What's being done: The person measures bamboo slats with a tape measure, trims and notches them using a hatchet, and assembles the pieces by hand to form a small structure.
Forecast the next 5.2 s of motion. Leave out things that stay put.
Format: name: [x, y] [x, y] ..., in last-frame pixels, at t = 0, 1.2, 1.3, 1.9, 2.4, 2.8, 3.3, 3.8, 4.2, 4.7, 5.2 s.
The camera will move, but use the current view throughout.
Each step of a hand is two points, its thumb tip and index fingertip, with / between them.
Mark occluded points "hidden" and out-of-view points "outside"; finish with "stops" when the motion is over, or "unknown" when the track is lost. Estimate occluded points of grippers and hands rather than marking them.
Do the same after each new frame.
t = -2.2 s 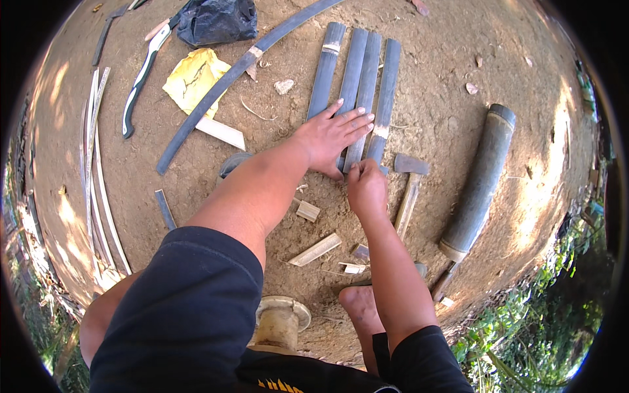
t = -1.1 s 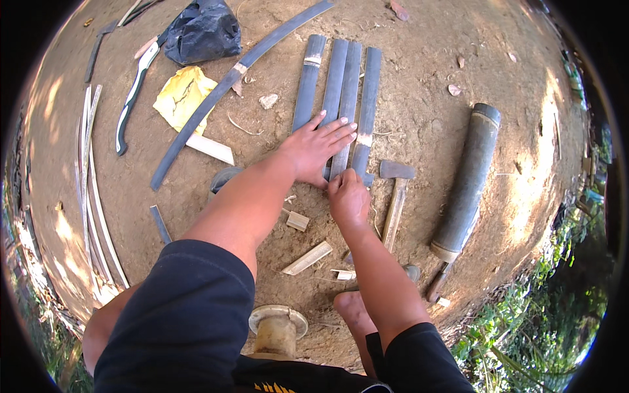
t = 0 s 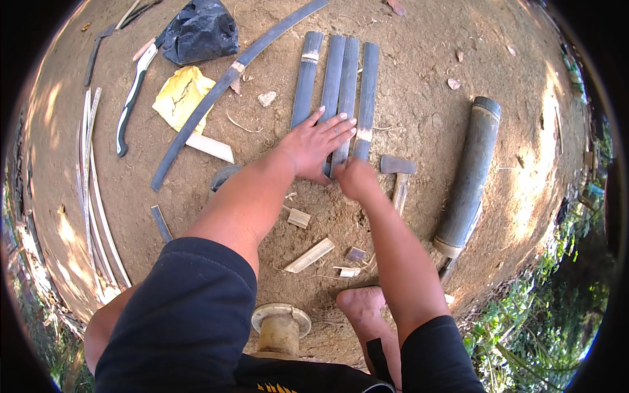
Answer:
right hand: [340, 167]/[342, 171] [341, 171]/[344, 178] [340, 171]/[343, 175] [342, 167]/[341, 176] [341, 170]/[345, 175] [345, 168]/[348, 173] [341, 169]/[344, 177] [342, 168]/[348, 172] [340, 173]/[346, 176] [342, 171]/[346, 174] [352, 210]/[355, 212]

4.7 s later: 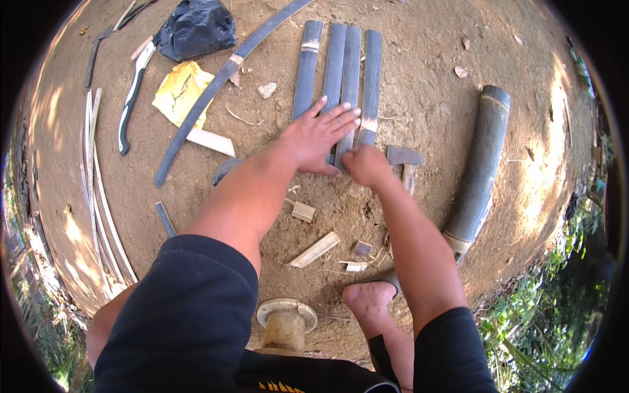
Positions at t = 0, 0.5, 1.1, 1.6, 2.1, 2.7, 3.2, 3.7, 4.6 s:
left hand: [343, 171]/[360, 121] [341, 172]/[359, 119] [336, 169]/[336, 171] [213, 128]/[208, 131] [180, 103]/[177, 105] [178, 84]/[176, 90] [175, 102]/[173, 103] [192, 90]/[189, 84] [188, 83]/[189, 82]
right hand: [348, 162]/[352, 166] [358, 203]/[362, 204] [337, 177]/[341, 173] [339, 249]/[344, 237] [364, 281]/[367, 273] [362, 279]/[365, 271] stops

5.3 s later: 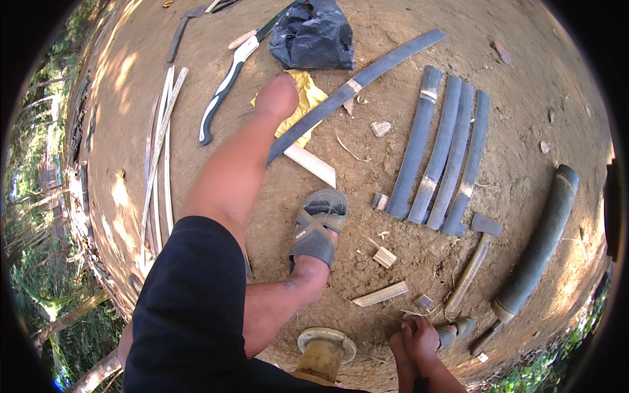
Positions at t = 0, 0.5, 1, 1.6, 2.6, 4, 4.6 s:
hatchet with wooden handle: [479, 253] [479, 253] [479, 253] [479, 253] [479, 253] [444, 261] [446, 258]
left hand: [291, 86]/[289, 85] [389, 152]/[388, 149] [433, 212]/[433, 207] [433, 210]/[430, 208] [428, 215]/[428, 213] [430, 215]/[446, 205] [430, 216]/[446, 205]
right hand: [404, 327]/[411, 321] [403, 328]/[409, 321] [392, 323]/[399, 314] [389, 325]/[395, 316] [430, 301]/[444, 292] [420, 296]/[433, 282] [423, 293]/[438, 278]

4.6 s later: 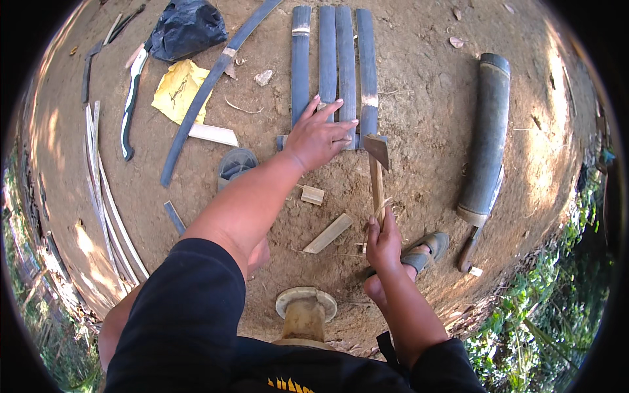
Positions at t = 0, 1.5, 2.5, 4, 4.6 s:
hatchet with wooden handle: [376, 175] [383, 190] [381, 190] [370, 167] [346, 184]

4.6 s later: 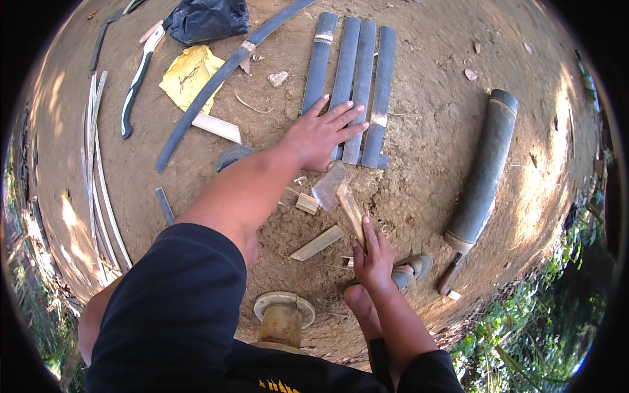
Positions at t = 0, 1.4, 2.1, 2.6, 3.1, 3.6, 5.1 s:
hatchet with wooden handle: [345, 198] [367, 183] [375, 183] [385, 192] [380, 189] [381, 194] [382, 189]
left hand: [334, 161]/[365, 122] [343, 171]/[366, 124] unknown
right hand: [358, 242]/[367, 216] [358, 237]/[373, 214] [376, 238]/[389, 212] [373, 241]/[390, 216] [370, 236]/[380, 212] [372, 235]/[386, 211] [373, 230]/[386, 210]

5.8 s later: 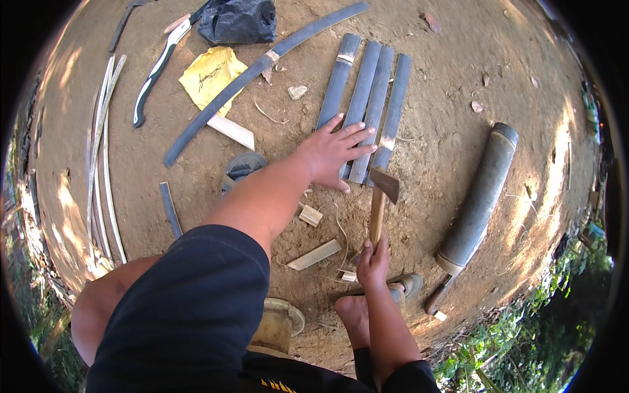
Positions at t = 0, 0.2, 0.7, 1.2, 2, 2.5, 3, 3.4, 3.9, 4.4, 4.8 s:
hatchet with wooden handle: [378, 204] [390, 208] [374, 203] [379, 205] [365, 201] [387, 213] [422, 205] stops
bamboo slat panel: [367, 110] [367, 110] [367, 110] [367, 110] [367, 110] [367, 110] [367, 110] [366, 113] [386, 116] [502, 246] outside
right hand: [368, 243]/[380, 226] [374, 245]/[384, 229] [370, 245]/[383, 226] [371, 243]/[384, 224] [370, 244]/[383, 229] [374, 246]/[391, 228] [397, 217]/[419, 202] [376, 192]/[383, 172] [398, 197]/[409, 173] [568, 239]/[571, 212] unknown

